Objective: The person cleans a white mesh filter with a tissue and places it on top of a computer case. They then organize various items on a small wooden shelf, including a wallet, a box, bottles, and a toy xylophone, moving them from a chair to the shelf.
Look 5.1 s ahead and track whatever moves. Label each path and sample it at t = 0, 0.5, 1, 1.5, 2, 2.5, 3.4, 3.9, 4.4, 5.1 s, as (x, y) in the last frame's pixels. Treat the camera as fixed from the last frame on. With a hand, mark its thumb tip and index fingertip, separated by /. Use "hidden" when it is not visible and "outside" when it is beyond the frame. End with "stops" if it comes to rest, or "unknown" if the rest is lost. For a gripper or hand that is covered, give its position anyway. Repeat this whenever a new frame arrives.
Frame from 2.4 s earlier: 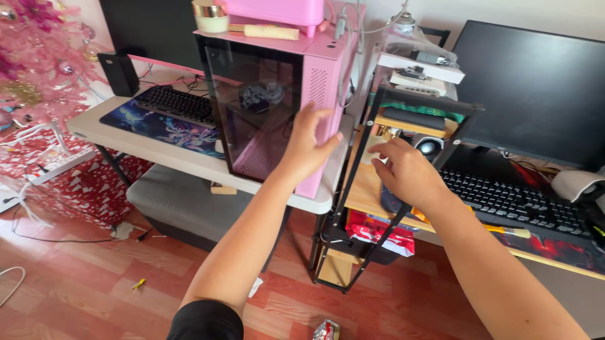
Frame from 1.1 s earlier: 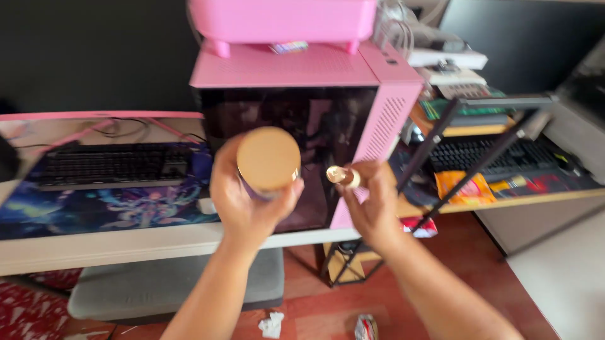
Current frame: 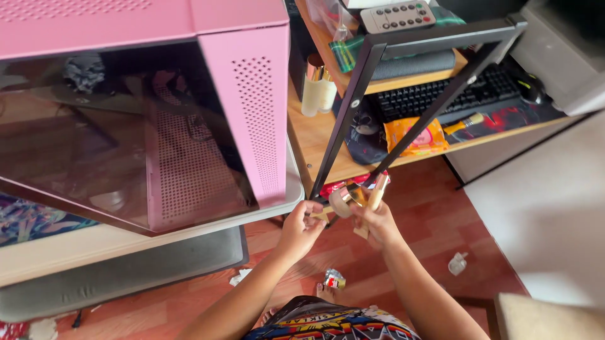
cream jar with gold lid: (346, 199) (341, 150) hidden hidden hidden hidden hidden (246, 165) hidden hidden
slim cream bottle with gold cap: (374, 199) (355, 144) (351, 130) (346, 116) (360, 107) (352, 105) (337, 101) (337, 101) hidden hidden
left hand: (325, 222)/(319, 209) (333, 212)/(329, 206) (329, 208)/(326, 204) (331, 207)/(328, 204) (330, 204)/(328, 201) (322, 209)/(318, 206) (324, 195)/(320, 189) (134, 160)/(113, 127) outside unknown
right hand: (351, 205)/(355, 187) (340, 164)/(343, 146) (330, 143)/(332, 130) (335, 123)/(342, 106) (348, 109)/(349, 106) (335, 110)/(336, 110) (345, 159)/(345, 157) (292, 33)/(282, 31) outside outside

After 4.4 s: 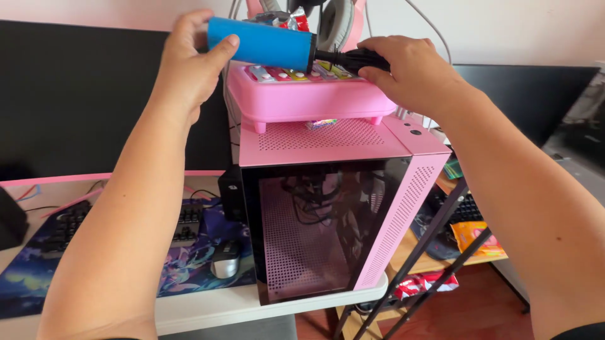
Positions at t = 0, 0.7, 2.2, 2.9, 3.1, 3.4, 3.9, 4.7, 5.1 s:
blue hand pump with black nozzle: (284, 49) (264, 26) (466, 184) outside outside outside hidden hidden hidden
pink toy xylophone: (312, 91) (312, 91) (578, 233) outside outside outside hidden hidden hidden
left hand: (234, 41)/(211, 13) (257, 78)/(226, 42) (435, 231)/(437, 191) outside outside outside unknown
right hand: (366, 70)/(366, 42) (409, 69)/(403, 65) outside unknown

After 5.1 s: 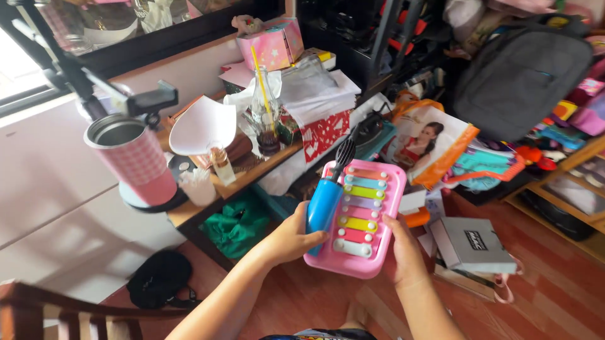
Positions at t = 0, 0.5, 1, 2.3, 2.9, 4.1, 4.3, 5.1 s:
blue hand pump with black nozzle: (325, 200) (296, 41) (259, 16) (253, 26) (308, 42) (286, 76) (286, 76) hidden
pink toy xylophone: (357, 217) (328, 36) (286, 12) (282, 14) (282, 14) (282, 14) hidden hidden
left hand: (328, 236)/(312, 202) (308, 53)/(289, 49) (268, 15)/(254, 24) (257, 14)/(239, 29) (304, 66)/(298, 40) (261, 151)/(259, 147) (206, 280)/(203, 289) outside
right hand: (388, 218)/(381, 207) (348, 27)/(331, 31) outside/(289, 2) outside/(296, 16) (333, 21)/(338, 5) (286, 126)/(281, 123) (239, 205)/(231, 206) outside

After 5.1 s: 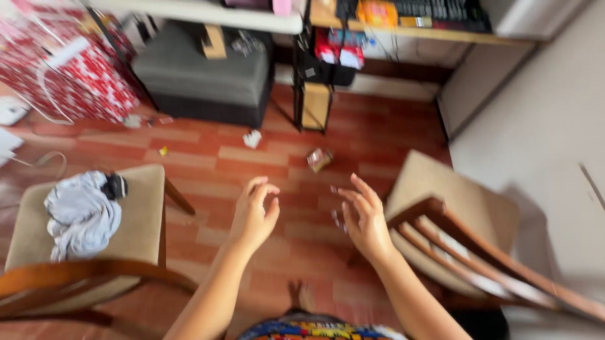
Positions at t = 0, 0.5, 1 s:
left hand: (275, 199)/(275, 190) (279, 143)/(278, 134) (231, 79)/(234, 73)
right hand: (345, 201)/(341, 188) (326, 136)/(321, 131) (283, 59)/(281, 56)

